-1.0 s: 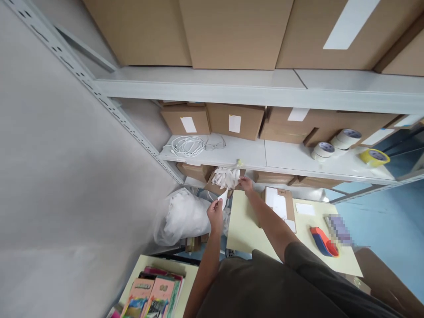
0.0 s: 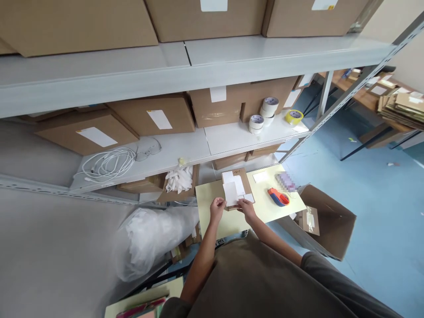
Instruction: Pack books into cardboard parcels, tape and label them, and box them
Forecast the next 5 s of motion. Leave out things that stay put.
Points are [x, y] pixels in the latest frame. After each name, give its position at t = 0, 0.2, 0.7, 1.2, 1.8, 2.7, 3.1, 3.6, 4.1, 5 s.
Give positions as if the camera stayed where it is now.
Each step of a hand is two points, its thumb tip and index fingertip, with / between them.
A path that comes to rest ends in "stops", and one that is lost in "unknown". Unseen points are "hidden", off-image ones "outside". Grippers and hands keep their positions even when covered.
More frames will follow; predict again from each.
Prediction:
small cardboard parcel: [237, 187] [237, 187] [237, 187] [237, 187] [237, 187] [217, 190] [227, 184] [285, 180] [328, 201] [316, 227]
left hand: [227, 201]/[224, 201] [229, 201]/[225, 201] [229, 205]/[228, 204] [228, 205]/[227, 204] [230, 199]/[230, 193] [216, 202]/[210, 195] [225, 197]/[220, 187] [293, 193]/[286, 182] [361, 213]/[349, 204] [365, 210]/[351, 200]
right hand: [236, 201]/[238, 202] [238, 201]/[239, 202] [240, 204]/[244, 203] [239, 204]/[242, 202] [241, 207]/[236, 200] [229, 198]/[227, 197] [239, 195]/[235, 193] [314, 201]/[308, 196] [380, 225]/[373, 220] [397, 232]/[396, 228]

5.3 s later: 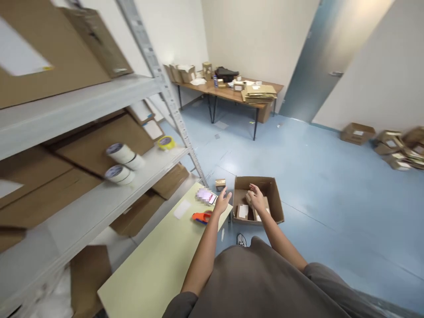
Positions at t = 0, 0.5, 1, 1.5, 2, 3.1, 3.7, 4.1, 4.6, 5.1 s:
orange and blue tape dispenser: [202, 217] [202, 217] [202, 217] [208, 218] [192, 219] [131, 240] [104, 210] [98, 213] [100, 206] [100, 206]
left hand: [231, 192]/[228, 186] [163, 230]/[161, 222] [168, 248]/[166, 242] [202, 247]/[201, 243] [175, 252]/[176, 247] [62, 284]/[74, 267] [54, 305]/[31, 304] [73, 288]/[64, 281] [150, 226]/[146, 219] [175, 225]/[172, 219]
right hand: [248, 191]/[249, 184] [187, 214]/[186, 204] [197, 215]/[195, 208] [208, 229]/[209, 221] [193, 226]/[193, 219] [130, 253]/[131, 235] [110, 215]/[101, 212] [104, 215]/[95, 208] [188, 195]/[187, 190] [209, 194]/[211, 191]

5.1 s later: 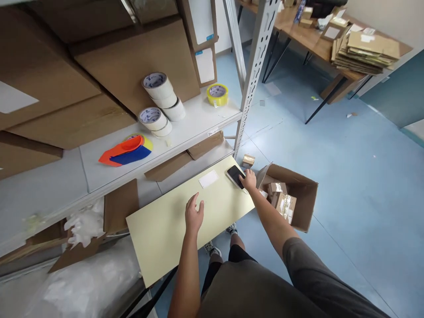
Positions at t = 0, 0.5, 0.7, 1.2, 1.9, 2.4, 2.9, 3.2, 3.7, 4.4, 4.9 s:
left hand: [202, 201]/[199, 192] [198, 201]/[195, 192] [191, 207]/[188, 197] [129, 297]/[119, 286] outside outside outside outside outside outside outside
right hand: [241, 175]/[244, 173] [239, 176]/[242, 173] [231, 177]/[233, 173] [158, 246]/[153, 233] outside outside outside outside outside outside outside

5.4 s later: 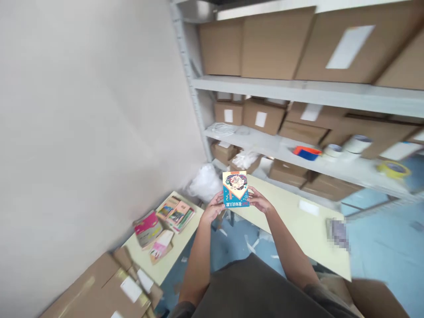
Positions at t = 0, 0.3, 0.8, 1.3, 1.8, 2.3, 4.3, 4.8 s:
blue book with cartoon cover: [235, 189] [280, 190] [290, 187] [286, 172] [293, 176] [285, 191] [272, 202] [249, 183]
left hand: [226, 206]/[225, 191] [268, 199]/[267, 187] [281, 189]/[280, 180] [283, 173]/[283, 166] [284, 176]/[284, 169] [279, 191]/[277, 184] [269, 201]/[266, 198] [248, 183]/[246, 181]
right hand: [249, 201]/[245, 187] [293, 204]/[291, 191] [297, 197]/[301, 189] [286, 184]/[290, 176] [303, 183]/[304, 179] [297, 193]/[297, 191] [280, 203]/[280, 205] [253, 184]/[254, 186]

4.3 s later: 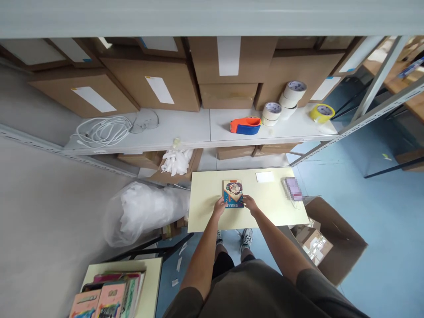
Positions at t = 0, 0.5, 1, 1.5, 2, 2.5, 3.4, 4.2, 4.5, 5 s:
orange and blue tape dispenser: [245, 126] [245, 126] [245, 126] [245, 126] [242, 127] [230, 148] [280, 206] [281, 210] stops
blue book with cartoon cover: [233, 193] [201, 187] [194, 188] stops
left hand: [230, 200]/[225, 196] [197, 195]/[195, 190] [205, 186]/[203, 179] [230, 166]/[228, 156] [227, 170]/[223, 160] [206, 179]/[207, 172] [234, 199]/[230, 192] [180, 217]/[180, 209] [134, 241]/[131, 235] [142, 228]/[141, 223]
right hand: [241, 198]/[242, 197] [204, 193]/[206, 193] [214, 183]/[217, 178] [256, 166]/[255, 157] [246, 135]/[243, 124] [233, 156]/[232, 152] [280, 213]/[278, 207] [218, 197]/[216, 187] [162, 215]/[157, 208] [141, 217]/[140, 210]

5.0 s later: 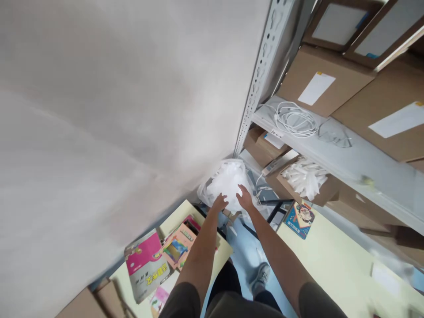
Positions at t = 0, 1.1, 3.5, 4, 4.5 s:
white foam wrapping sheet: hidden [225, 186] [345, 258] [334, 252] [321, 254]
left hand: [229, 200]/[227, 194] [217, 188]/[218, 184] [324, 222]/[320, 219] [332, 262]/[337, 255] [302, 259]/[308, 251]
right hand: [237, 194]/[237, 185] [236, 196]/[237, 187] [378, 285]/[369, 281] [352, 281]/[344, 281] unknown

